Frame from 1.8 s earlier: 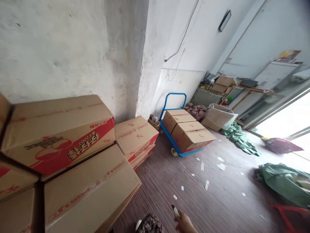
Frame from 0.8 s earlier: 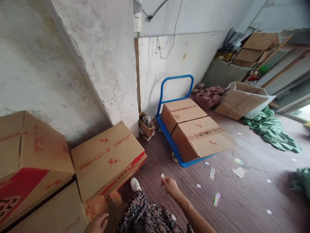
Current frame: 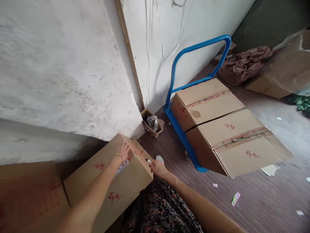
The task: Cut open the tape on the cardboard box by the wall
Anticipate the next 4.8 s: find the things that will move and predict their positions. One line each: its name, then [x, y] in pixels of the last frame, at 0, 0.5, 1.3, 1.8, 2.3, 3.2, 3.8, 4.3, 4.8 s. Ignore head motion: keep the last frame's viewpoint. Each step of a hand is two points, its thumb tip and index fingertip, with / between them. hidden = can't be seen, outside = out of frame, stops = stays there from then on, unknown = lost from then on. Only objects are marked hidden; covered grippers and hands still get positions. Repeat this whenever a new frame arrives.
small pale utility knife: [149, 162] [142, 154] [138, 150] [137, 151] [146, 166] [127, 179] [115, 166] [106, 157] [117, 158]
taped cardboard box with red print: [108, 183] [108, 183] [108, 183] [108, 183] [108, 183] [122, 187] [126, 184] [127, 183] [130, 183]
left hand: [126, 153]/[131, 146] [122, 155]/[125, 157] [128, 150]/[132, 150] [130, 148]/[133, 149] [129, 148]/[133, 150] [65, 232]/[73, 222] outside outside outside
right hand: [150, 162]/[150, 167] [142, 154]/[143, 158] [138, 151]/[140, 153] [137, 152]/[140, 154] [146, 165]/[149, 169] [125, 182]/[127, 178] [115, 168]/[116, 162] [107, 159]/[111, 156] [117, 159]/[121, 157]

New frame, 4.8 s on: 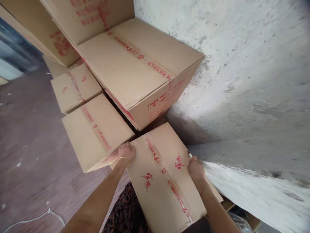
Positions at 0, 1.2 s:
taped cardboard box with red print: [166, 176] [156, 198]
right hand: [190, 159]/[191, 161] [134, 172]/[132, 168]

